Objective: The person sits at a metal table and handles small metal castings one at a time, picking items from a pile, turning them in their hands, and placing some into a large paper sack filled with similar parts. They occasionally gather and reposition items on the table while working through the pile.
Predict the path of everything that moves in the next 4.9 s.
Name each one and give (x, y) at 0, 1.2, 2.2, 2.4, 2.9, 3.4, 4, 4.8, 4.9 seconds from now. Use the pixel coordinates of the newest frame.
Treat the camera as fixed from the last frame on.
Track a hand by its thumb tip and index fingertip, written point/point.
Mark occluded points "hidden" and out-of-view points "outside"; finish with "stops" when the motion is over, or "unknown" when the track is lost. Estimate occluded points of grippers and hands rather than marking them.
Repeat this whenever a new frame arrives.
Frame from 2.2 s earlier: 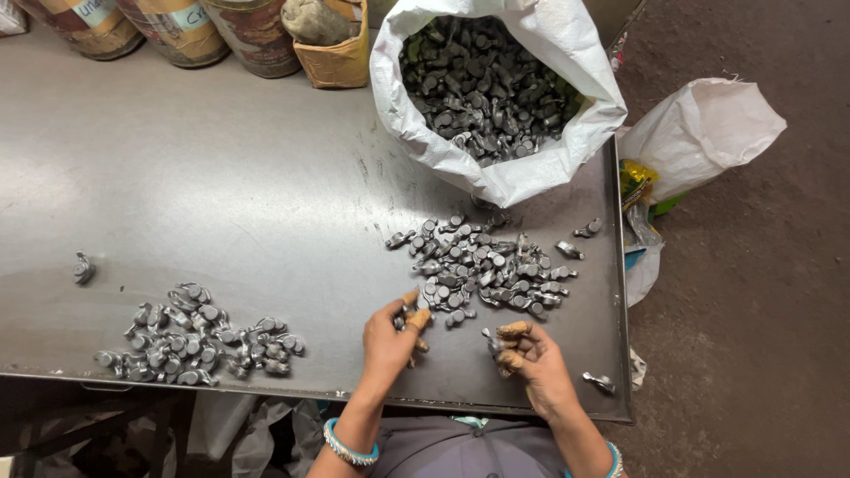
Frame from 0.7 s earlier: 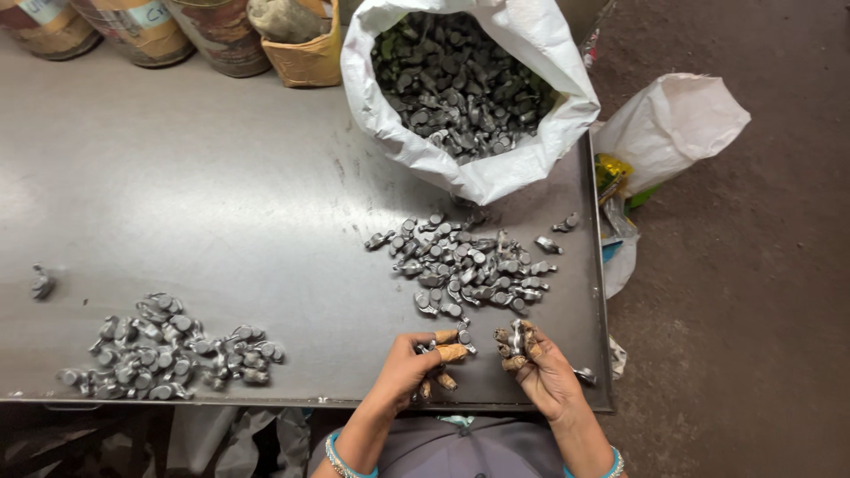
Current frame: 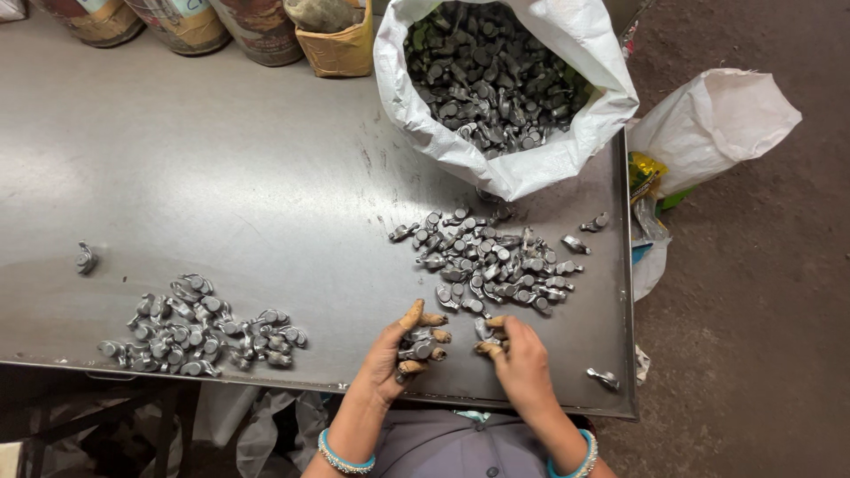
small metal casting: hidden (475, 328) (502, 341) (495, 343) (491, 342) (448, 339) hidden hidden hidden
small metal casting: hidden hidden hidden hidden hidden (478, 301) (495, 332) hidden hidden
left hand: (412, 306)/(437, 321) (423, 281)/(412, 239) (483, 353)/(485, 340) (478, 351)/(479, 339) (469, 352)/(468, 338) (434, 314)/(454, 317) (454, 318)/(475, 322) (462, 328)/(461, 308) (468, 333)/(468, 312)
right hand: (483, 343)/(497, 324) (480, 334)/(475, 318) (519, 340)/(515, 325) (511, 342)/(503, 330) (505, 352)/(511, 329) (489, 316)/(477, 294) (505, 336)/(500, 311) (542, 337)/(528, 319) (539, 341)/(522, 320)

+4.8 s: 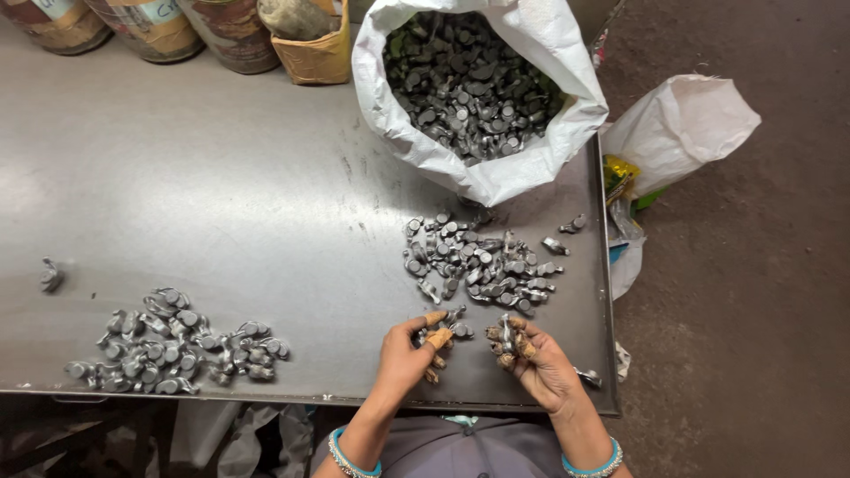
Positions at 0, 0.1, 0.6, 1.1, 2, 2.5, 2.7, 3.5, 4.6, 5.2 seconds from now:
small metal casting: (506, 335) (509, 339) (433, 358) hidden hidden hidden hidden hidden hidden hidden
small metal casting: (461, 331) (461, 331) (467, 337) (477, 340) hidden hidden hidden hidden hidden hidden
small metal casting: (456, 315) (456, 315) (456, 315) (456, 315) (483, 323) (458, 356) hidden hidden hidden hidden
handful of metal castings: hidden hidden (430, 362) (420, 352) (417, 354) (446, 364) (456, 331) hidden hidden hidden
small metal casting: hidden hidden hidden hidden hidden hidden hidden (492, 337) (427, 360) hidden
small metal casting: hidden hidden hidden hidden hidden hidden hidden (477, 299) (471, 309) (489, 349)
left hand: (445, 333)/(444, 314) (451, 339)/(451, 318) (429, 322)/(445, 339) (421, 323)/(436, 325) (419, 320)/(431, 331) (442, 327)/(464, 340) (457, 297)/(471, 302) (472, 385)/(464, 345) (431, 316)/(442, 335) (475, 361)/(472, 356)
right hand: (523, 340)/(509, 322) (521, 344)/(504, 324) (478, 347)/(472, 320) (491, 351)/(483, 332) (498, 327)/(491, 305) (479, 327)/(480, 310) (487, 313)/(484, 284) (519, 350)/(522, 334) (488, 318)/(478, 297) (506, 362)/(515, 330)

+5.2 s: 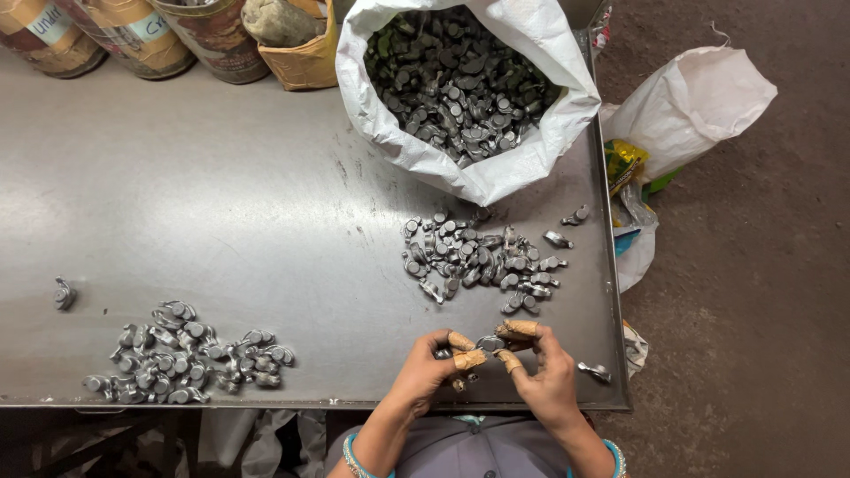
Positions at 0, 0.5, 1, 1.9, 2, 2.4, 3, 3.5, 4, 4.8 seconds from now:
small metal casting: (489, 344) (486, 350) (289, 340) hidden hidden hidden hidden hidden hidden hidden
small metal casting: (511, 304) (511, 304) (509, 317) (505, 329) (506, 333) hidden hidden hidden hidden hidden
small metal casting: hidden hidden hidden (526, 301) (526, 301) (530, 302) (531, 334) (483, 365) hidden hidden
small metal casting: hidden hidden hidden hidden hidden hidden hidden hidden (524, 322) (467, 366)
handful of metal castings: hidden hidden hidden hidden hidden hidden hidden (473, 373) (447, 360) (460, 366)
small metal casting: (430, 289) (430, 289) (430, 289) (430, 289) (430, 289) (430, 289) (449, 319) (471, 328) stops
left hand: (475, 357)/(472, 352) (471, 363)/(468, 355) (291, 350)/(270, 352) (413, 331)/(412, 325) (439, 335)/(442, 331) (458, 326)/(464, 315) (446, 340)/(443, 303) (462, 329)/(492, 349) (438, 321)/(466, 347) (445, 319)/(489, 339)
right hand: (506, 356)/(513, 325) (502, 361)/(510, 330) (501, 334)/(515, 304) (517, 339)/(514, 320) (521, 343)/(516, 325) (534, 328)/(538, 294) (549, 342)/(535, 325) (516, 342)/(511, 320) (527, 337)/(534, 319) (545, 302)/(551, 282)

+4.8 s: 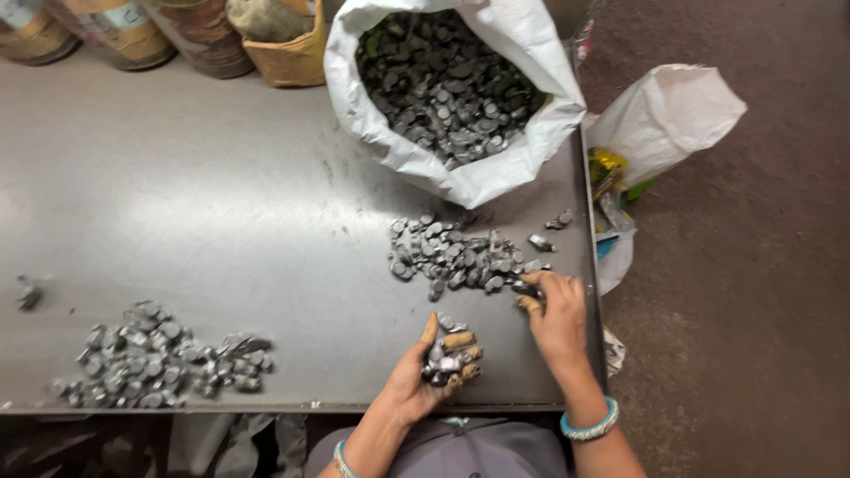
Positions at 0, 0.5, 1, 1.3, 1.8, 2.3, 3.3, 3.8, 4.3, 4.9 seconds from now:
small metal casting: (527, 288) (516, 323) (508, 338) (501, 335) (465, 368) hidden hidden hidden hidden hidden
handful of metal castings: (442, 362) (438, 354) (432, 357) (438, 360) (445, 387) (452, 112) hidden hidden hidden hidden
small metal casting: (452, 324) (452, 324) (452, 324) (452, 324) (452, 324) (465, 332) (495, 348) (485, 347) (459, 347) (469, 357)
left hand: (428, 316)/(471, 336) (415, 321)/(455, 321) (418, 316)/(449, 329) (430, 321)/(455, 337) (452, 346)/(469, 351) (442, 144)/(432, 128) (478, 361)/(474, 337) (458, 340)/(465, 344) (410, 324)/(413, 317) (451, 341)/(448, 338)
right hand: (524, 300)/(530, 280) (519, 339)/(517, 311) (513, 349)/(518, 324) (515, 345)/(514, 328) (471, 366)/(474, 351) (444, 352)/(441, 321) (521, 350)/(518, 327) (500, 343)/(492, 331) (468, 358)/(473, 332) (486, 359)/(485, 342)

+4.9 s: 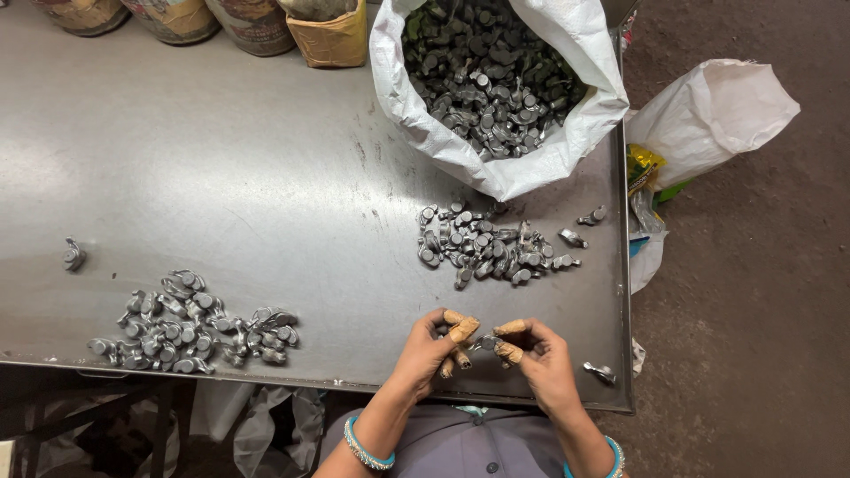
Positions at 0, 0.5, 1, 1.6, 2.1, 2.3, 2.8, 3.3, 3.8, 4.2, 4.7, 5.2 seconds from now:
small metal casting: (486, 344) (491, 341) (488, 342) (362, 349) (324, 362) (308, 368) stops
small metal casting: hidden hidden hidden (481, 271) (487, 293) (496, 323) (490, 338) (432, 345) hidden hidden hidden hidden
small metal casting: hidden hidden hidden hidden hidden hidden hidden hidden hidden (464, 277) (505, 319) (446, 331)
handful of metal castings: hidden hidden hidden hidden hidden hidden hidden (430, 349) (404, 325) (417, 328) (431, 331) (444, 334)
left hand: (470, 328)/(468, 325) (467, 344)/(466, 337) (463, 344)/(461, 334) (382, 335)/(374, 334) (355, 326)/(331, 307) (451, 339)/(445, 309) (471, 331)/(469, 337) (439, 311)/(446, 322) (417, 305)/(419, 292) (429, 271)/(420, 229) (430, 286)/(431, 243) (445, 296)/(458, 302)
right hand: (502, 348)/(502, 332) (510, 354)/(514, 331) (507, 355)/(509, 333) (490, 293)/(481, 267) (499, 304)/(494, 286) (507, 329)/(514, 303) (496, 339)/(491, 319) (480, 283)/(487, 261) (438, 341)/(437, 310) (455, 289)/(472, 264) (516, 328)/(516, 315) (492, 288)/(507, 256)

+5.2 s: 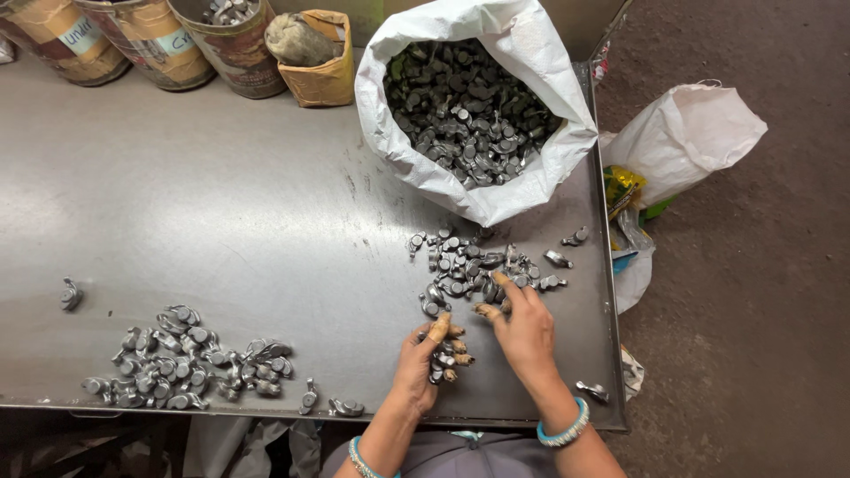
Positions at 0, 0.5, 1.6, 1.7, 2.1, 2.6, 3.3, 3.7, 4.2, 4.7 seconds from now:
small metal casting: (493, 295) (503, 341) hidden hidden hidden hidden hidden hidden hidden hidden
small metal casting: hidden hidden (494, 334) (505, 342) (508, 355) (418, 350) hidden hidden hidden hidden
small metal casting: hidden hidden (459, 327) (463, 327) (463, 327) (444, 338) hidden hidden hidden hidden
handful of metal castings: (442, 358) (426, 326) (427, 381) (432, 382) (452, 381) (413, 368) (404, 360) (412, 369) (418, 374) (396, 367)
small metal casting: hidden hidden hidden hidden hidden hidden (481, 334) (484, 357) (486, 359) hidden
left hand: (442, 321)/(454, 326) (443, 325)/(429, 287) (445, 355)/(455, 336) (449, 355)/(460, 336) (456, 348)/(479, 344) (403, 330)/(428, 337) (390, 325)/(422, 333) (399, 333)/(431, 341) (408, 339)/(437, 349) (381, 335)/(412, 341)
right hand: (486, 312)/(499, 280) (498, 350)/(504, 336) (493, 343)/(495, 318) (513, 354)/(516, 327) (516, 362)/(509, 340) (450, 354)/(446, 325) (482, 348)/(480, 316) (485, 371)/(490, 340) (489, 370)/(495, 347) (467, 362)/(467, 339)

